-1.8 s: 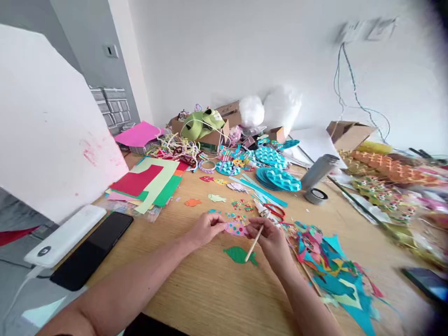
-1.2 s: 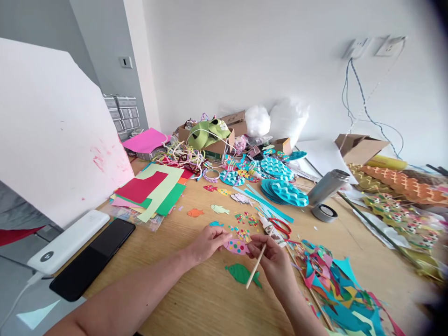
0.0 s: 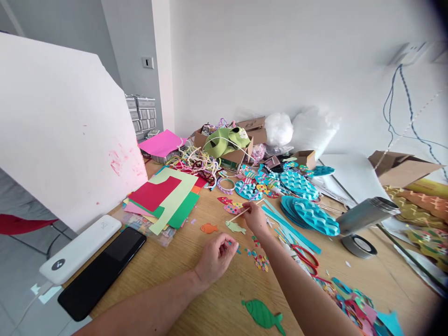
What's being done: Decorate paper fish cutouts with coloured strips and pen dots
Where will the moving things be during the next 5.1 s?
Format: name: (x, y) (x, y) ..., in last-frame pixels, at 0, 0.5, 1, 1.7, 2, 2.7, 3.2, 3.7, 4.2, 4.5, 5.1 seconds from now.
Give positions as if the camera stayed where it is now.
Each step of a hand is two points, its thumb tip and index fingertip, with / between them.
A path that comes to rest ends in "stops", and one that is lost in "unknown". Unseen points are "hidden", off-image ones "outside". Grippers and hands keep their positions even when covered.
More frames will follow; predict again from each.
wooden stick: (245, 212) (265, 218) (297, 307) outside (258, 332) (274, 308) (324, 299) (318, 315) (313, 329) (298, 318) hidden
left hand: (238, 243)/(235, 249) (231, 236)/(230, 243) (230, 236)/(229, 236) (232, 246)/(236, 239) (230, 245)/(235, 239) (230, 244)/(234, 238) (230, 244)/(234, 238) (230, 245)/(234, 240) (231, 245)/(235, 240) (220, 228)/(220, 223) (195, 215)/(195, 205)
right hand: (243, 210)/(242, 207) (258, 210)/(256, 211) (280, 277)/(274, 275) (254, 318)/(240, 316) (258, 311)/(243, 300) (268, 289)/(260, 284) (312, 279)/(294, 267) unknown

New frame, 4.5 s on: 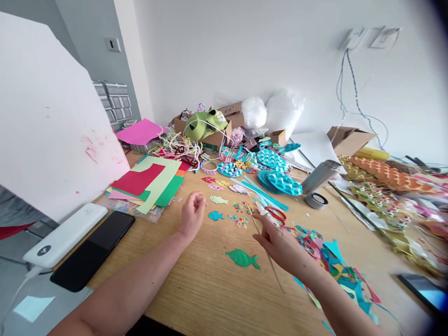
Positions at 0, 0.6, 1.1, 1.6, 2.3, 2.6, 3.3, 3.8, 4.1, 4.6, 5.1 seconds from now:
wooden stick: (266, 250) hidden hidden (185, 204) stops
white glue bottle: (264, 213) (264, 213) (264, 210) (297, 208) hidden hidden hidden hidden hidden (300, 215) (300, 215)
red-handled scissors: (273, 213) (273, 213) (273, 213) (273, 213) (270, 211) (274, 206) (243, 183) (246, 184) (248, 187) stops
left hand: (203, 199)/(203, 195) (178, 187)/(178, 179) (197, 195)/(197, 186) (203, 198)/(203, 191) (203, 199)/(203, 192) (203, 199)/(203, 193) (204, 200)/(205, 193) (206, 201)/(207, 194) (207, 201)/(207, 195) (210, 204)/(211, 198) (211, 205)/(213, 200)
right hand: (256, 233)/(251, 217) (187, 196)/(190, 192) (259, 214)/(264, 213) (292, 209)/(299, 214) (280, 218)/(278, 218) (281, 216)/(280, 214) (246, 188)/(248, 186) (248, 188)/(248, 184) (255, 186)/(254, 184) (268, 262)/(257, 257) (264, 278)/(248, 269)

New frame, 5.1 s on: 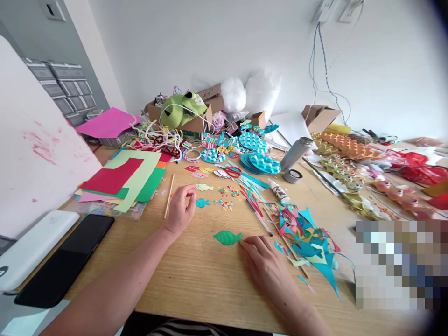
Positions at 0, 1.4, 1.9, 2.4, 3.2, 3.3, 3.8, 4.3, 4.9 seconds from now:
right hand: (249, 252)/(235, 247) (250, 181)/(252, 179) (248, 183)/(250, 181) (249, 186)/(251, 184) (262, 210)/(262, 210) (259, 210)/(261, 209) (261, 206)/(262, 208) (250, 199)/(251, 196) (262, 199)/(267, 203)

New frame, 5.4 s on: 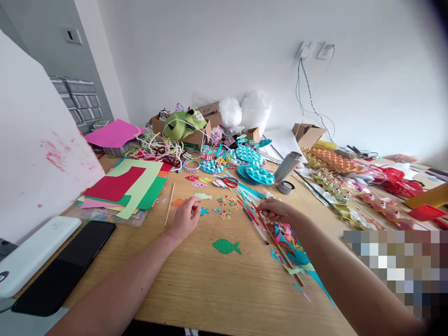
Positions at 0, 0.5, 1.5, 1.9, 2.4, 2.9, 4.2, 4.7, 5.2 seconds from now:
red paper strip: (260, 216) (259, 216) (232, 241) (223, 246) (222, 248) (223, 247) (235, 249) (257, 208) (254, 203)
left hand: (198, 208)/(201, 203) (204, 208)/(207, 208) (232, 227)/(228, 230) (222, 230)/(223, 232) (221, 232)/(222, 233) (221, 232)/(221, 234) (233, 227)/(228, 229) (230, 220)/(227, 221) (230, 222)/(227, 223)
right hand: (254, 209)/(262, 211) (255, 209)/(264, 213) (227, 255)/(237, 268) (216, 259)/(224, 278) (214, 261)/(225, 281) (215, 263)/(225, 282) (228, 246)/(232, 257) (256, 210)/(259, 219) (252, 202)/(257, 209)

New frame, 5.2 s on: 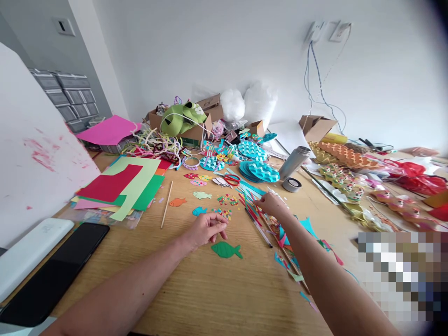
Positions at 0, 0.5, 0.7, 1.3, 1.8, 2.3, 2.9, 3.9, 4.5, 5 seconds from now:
red paper strip: hidden hidden hidden hidden hidden (247, 201) (252, 199) (247, 202) (235, 213) (243, 224)
right hand: (255, 201)/(261, 209) (256, 224)/(259, 230) (256, 220)/(259, 226) (258, 216)/(259, 224) (254, 209)/(254, 212) (251, 206)/(251, 210) (254, 205)/(256, 210) (249, 200)/(250, 203) (237, 201)/(241, 206) (248, 210)/(252, 217)

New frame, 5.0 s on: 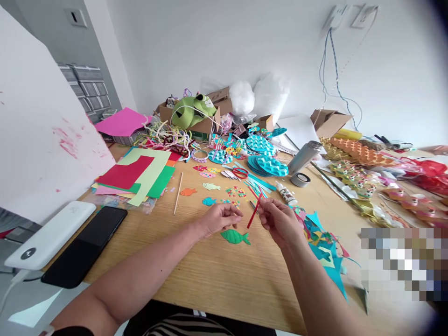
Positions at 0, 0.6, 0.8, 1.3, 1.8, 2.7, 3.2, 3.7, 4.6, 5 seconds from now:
red paper strip: (254, 212) (239, 226) (239, 225) (238, 227) (233, 240) (235, 238) (238, 249) (236, 251) stops
left hand: (245, 218)/(242, 218) (239, 211)/(235, 207) (239, 212)/(235, 199) (237, 215)/(234, 217) (231, 226)/(231, 227) (235, 225)/(233, 225) (238, 225)/(235, 225) (233, 228)/(232, 228) (231, 229)/(231, 229) (238, 232)/(235, 232)
right hand: (259, 199)/(263, 206) (246, 226)/(243, 231) (257, 218)/(246, 226) (238, 234)/(240, 247) (229, 250)/(235, 270) (233, 248)/(233, 261) (235, 247)/(237, 262) (233, 246)/(233, 245) (233, 246)/(232, 250) (233, 244)/(233, 253)

